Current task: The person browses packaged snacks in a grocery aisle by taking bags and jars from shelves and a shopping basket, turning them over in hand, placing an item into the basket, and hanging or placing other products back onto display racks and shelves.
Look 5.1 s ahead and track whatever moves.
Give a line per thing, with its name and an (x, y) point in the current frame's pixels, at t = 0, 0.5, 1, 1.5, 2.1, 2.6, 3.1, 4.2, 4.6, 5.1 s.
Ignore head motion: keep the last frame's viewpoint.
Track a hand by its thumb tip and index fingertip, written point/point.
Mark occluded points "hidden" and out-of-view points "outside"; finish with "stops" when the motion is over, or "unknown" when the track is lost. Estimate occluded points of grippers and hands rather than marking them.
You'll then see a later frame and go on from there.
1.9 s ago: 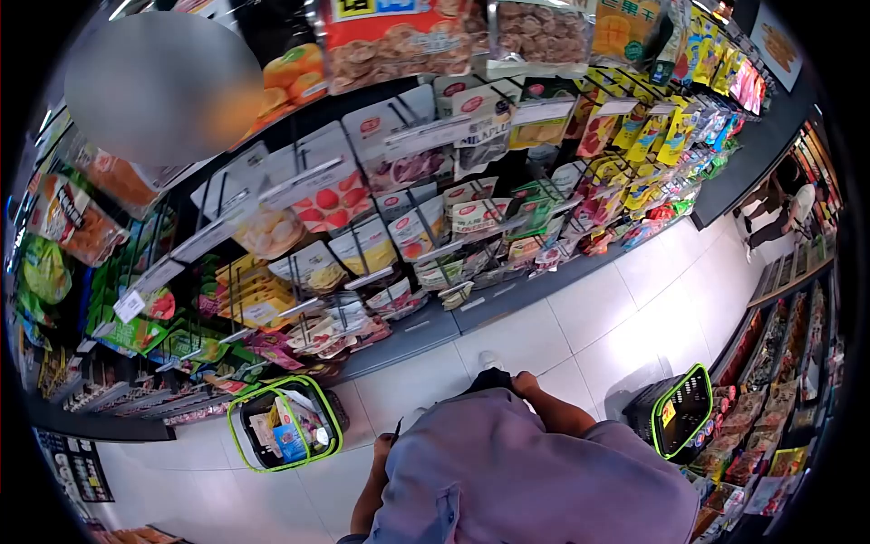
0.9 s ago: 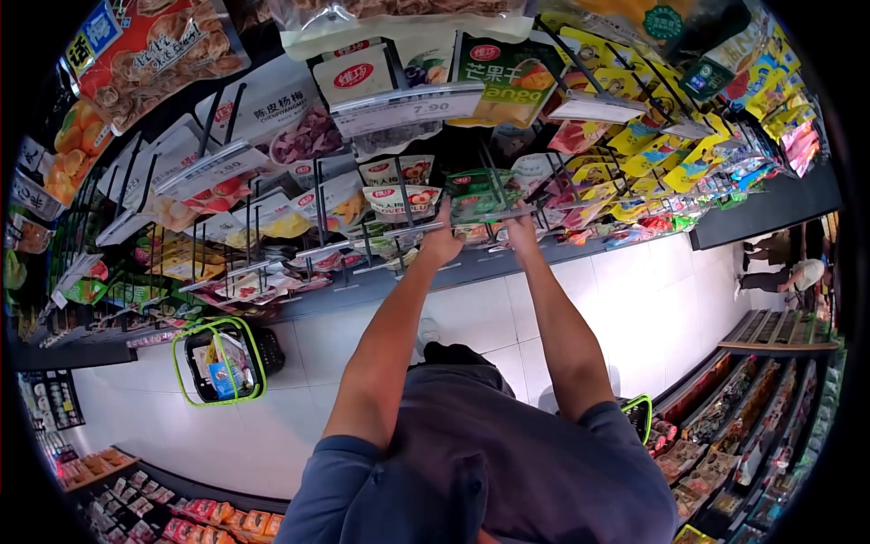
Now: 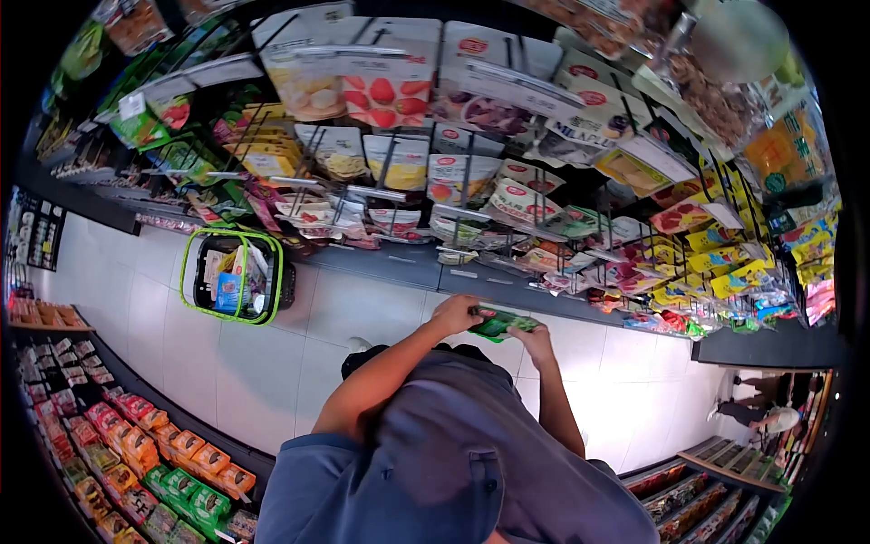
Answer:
small green snack pouch: (500, 324) (351, 345) (302, 364) (264, 354) (223, 326) (209, 296) (202, 285) stops
left hand: (481, 321)/(476, 312) (329, 355)/(327, 346) (275, 380)/(272, 376) (230, 363)/(230, 360) (186, 335)/(190, 333) (223, 386)/(230, 389) (201, 353)/(208, 355) (176, 354)/(180, 356) (179, 352)/(183, 355) (194, 352)/(199, 354)
right hand: (509, 330)/(511, 322) (355, 351)/(354, 341) (292, 366)/(286, 359) (242, 345)/(241, 342) (193, 298)/(192, 300) (183, 275)/(184, 277) (244, 301)/(250, 302) (204, 305)/(207, 307) (233, 273)/(242, 268) (242, 268)/(248, 264)

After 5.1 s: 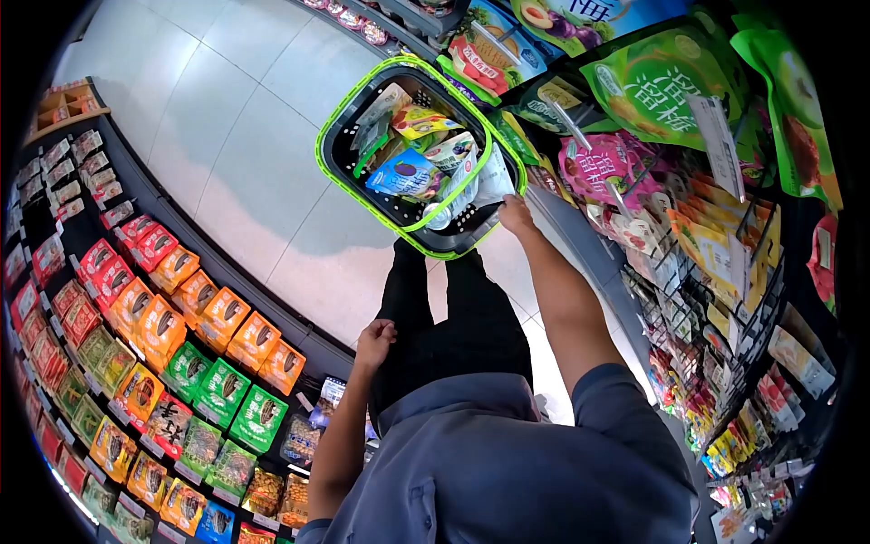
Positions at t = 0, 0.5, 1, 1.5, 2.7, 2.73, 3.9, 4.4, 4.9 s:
white pouch of red dates: (493, 180) (485, 179) (493, 185) (512, 232) (602, 425) (607, 423) (618, 449) (612, 465) (636, 455)
left hand: (391, 324)/(394, 324) (421, 335)/(423, 334) (431, 350)/(433, 349) (451, 360)/(452, 357) (613, 465)/(613, 451) (620, 464)/(619, 450) (612, 470)/(622, 460) (624, 482)/(634, 483) (647, 463)/(652, 463)
right hand: (502, 205)/(505, 195) (500, 203)/(501, 198) (508, 209)/(507, 205) (524, 267)/(519, 263) (622, 470)/(616, 457) (626, 466)/(621, 453) (626, 493)/(632, 482) (628, 492)/(632, 490) (650, 484)/(654, 481)

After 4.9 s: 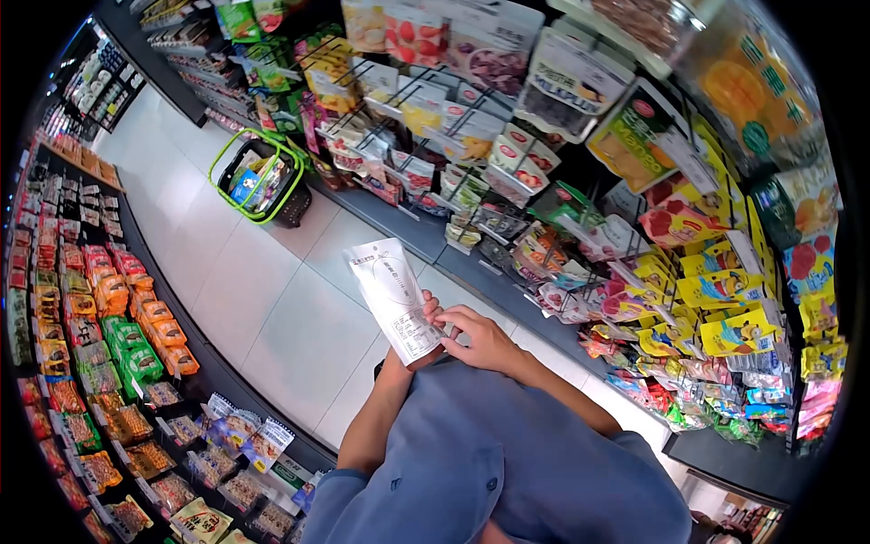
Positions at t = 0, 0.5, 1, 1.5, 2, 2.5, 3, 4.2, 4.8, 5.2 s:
white pouch of red dates: (396, 301) (543, 311) (584, 325) (591, 321) (599, 299) (605, 283) (605, 275) (606, 261) stops
left hand: (407, 294)/(428, 297) (531, 314)/(540, 311) (593, 343)/(585, 328) (602, 301)/(598, 294) (616, 279)/(606, 274) (614, 267)/(610, 260) (620, 256)/(609, 254) (422, 369)/(418, 375) (394, 401)/(396, 404) (366, 386)/(369, 392)
right hand: (447, 341)/(440, 321) (565, 349)/(561, 330) (596, 356)/(591, 345) (601, 327)/(598, 316) (618, 297)/(608, 296) (624, 288)/(619, 283) (623, 278)/(615, 280) (554, 344)/(553, 347) (484, 309)/(486, 309) (441, 282)/(449, 292)

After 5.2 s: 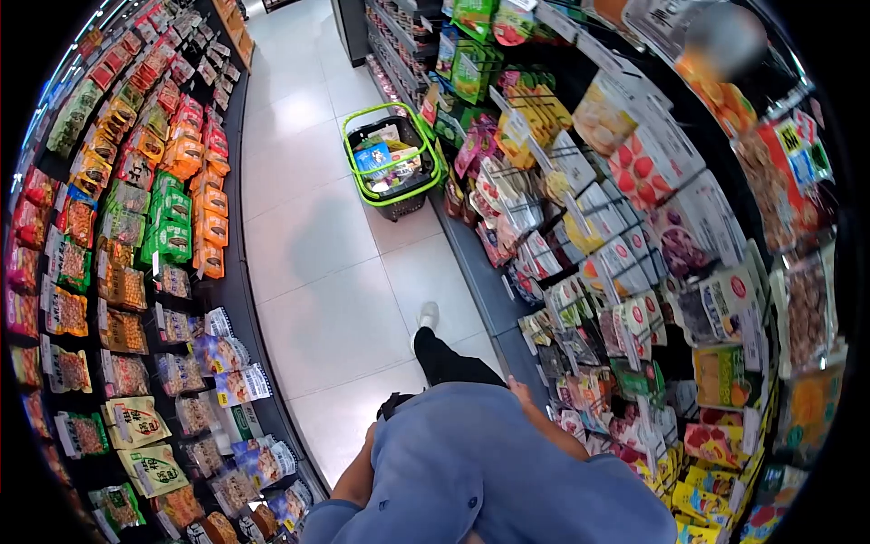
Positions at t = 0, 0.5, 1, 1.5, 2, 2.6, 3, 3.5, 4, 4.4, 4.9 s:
white dried mango pouch: hidden (403, 174) (403, 174) (403, 174) (403, 174) (404, 168) (407, 136) (401, 152) (431, 179) (455, 203) (473, 215)
left hand: (388, 421)/(384, 425) (354, 339)/(350, 341) (348, 281)/(346, 284) (333, 216)/(334, 219) (408, 165)/(409, 165) (410, 165)/(409, 164) (398, 129)/(402, 124) (399, 96)/(402, 94) (418, 155)/(423, 153) (445, 178)/(444, 173) (466, 190)/(469, 192)
right hand: (508, 376)/(507, 385) (474, 273)/(472, 277) (474, 275)/(471, 281) (454, 236)/(452, 241) (427, 214)/(427, 221) (413, 221)/(415, 229) (421, 193)/(428, 195) (394, 161)/(401, 169) (424, 178)/(427, 185) (444, 212)/(449, 214) (459, 218)/(467, 221)

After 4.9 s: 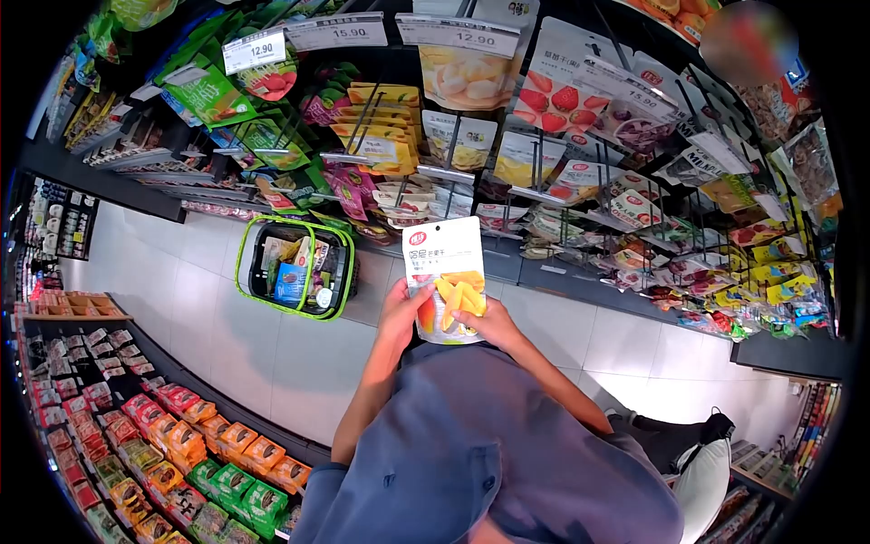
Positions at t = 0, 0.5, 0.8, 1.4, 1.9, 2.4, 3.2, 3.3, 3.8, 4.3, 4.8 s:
white dried mango pouch: (446, 280) (383, 283) (394, 280) (463, 274) (537, 262) (569, 251) (597, 222) (595, 222) (598, 227) (603, 220) (603, 203)
left hand: (430, 284)/(428, 276) (382, 273)/(413, 268) (394, 268)/(419, 267) (471, 260)/(489, 255) (506, 257)/(512, 258) (568, 233)/(554, 233) (589, 220)/(564, 216) (585, 221)/(560, 215) (582, 224)/(561, 216) (594, 204)/(569, 208) (588, 188)/(561, 192)
right hand: (455, 315)/(456, 301) (427, 311)/(417, 297) (438, 310)/(430, 297) (522, 293)/(513, 280) (556, 268)/(557, 254) (582, 254)/(576, 255) (606, 234)/(602, 230) (605, 235)/(601, 233) (608, 239)/(603, 236) (608, 226)/(606, 222) (610, 204)/(609, 207)

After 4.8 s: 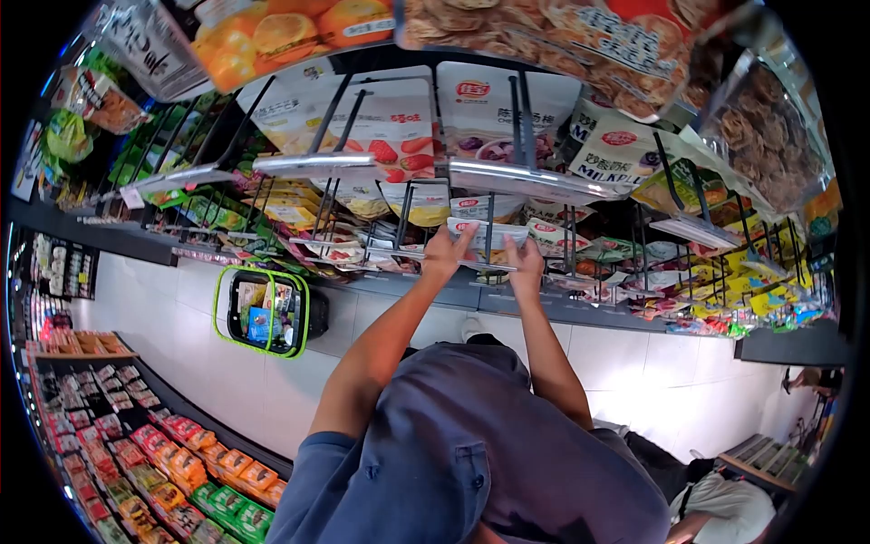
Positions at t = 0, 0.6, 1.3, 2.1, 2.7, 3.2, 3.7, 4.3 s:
white dried mango pouch: (487, 243) (451, 249) (451, 249) hidden hidden hidden hidden hidden
left hand: (474, 227)/(456, 231) (410, 326)/(399, 327) (324, 402)/(327, 404) (295, 396)/(298, 400) (242, 362)/(247, 366) (249, 345)/(252, 344) (252, 326)/(255, 324) (254, 330)/(256, 330)
right hand: (507, 238)/(514, 239) (481, 305)/(484, 306) (389, 340)/(396, 337) (317, 328)/(324, 326) (268, 309)/(272, 310) (296, 334)/(301, 334) (283, 356)/(289, 356) (273, 359)/(278, 360)

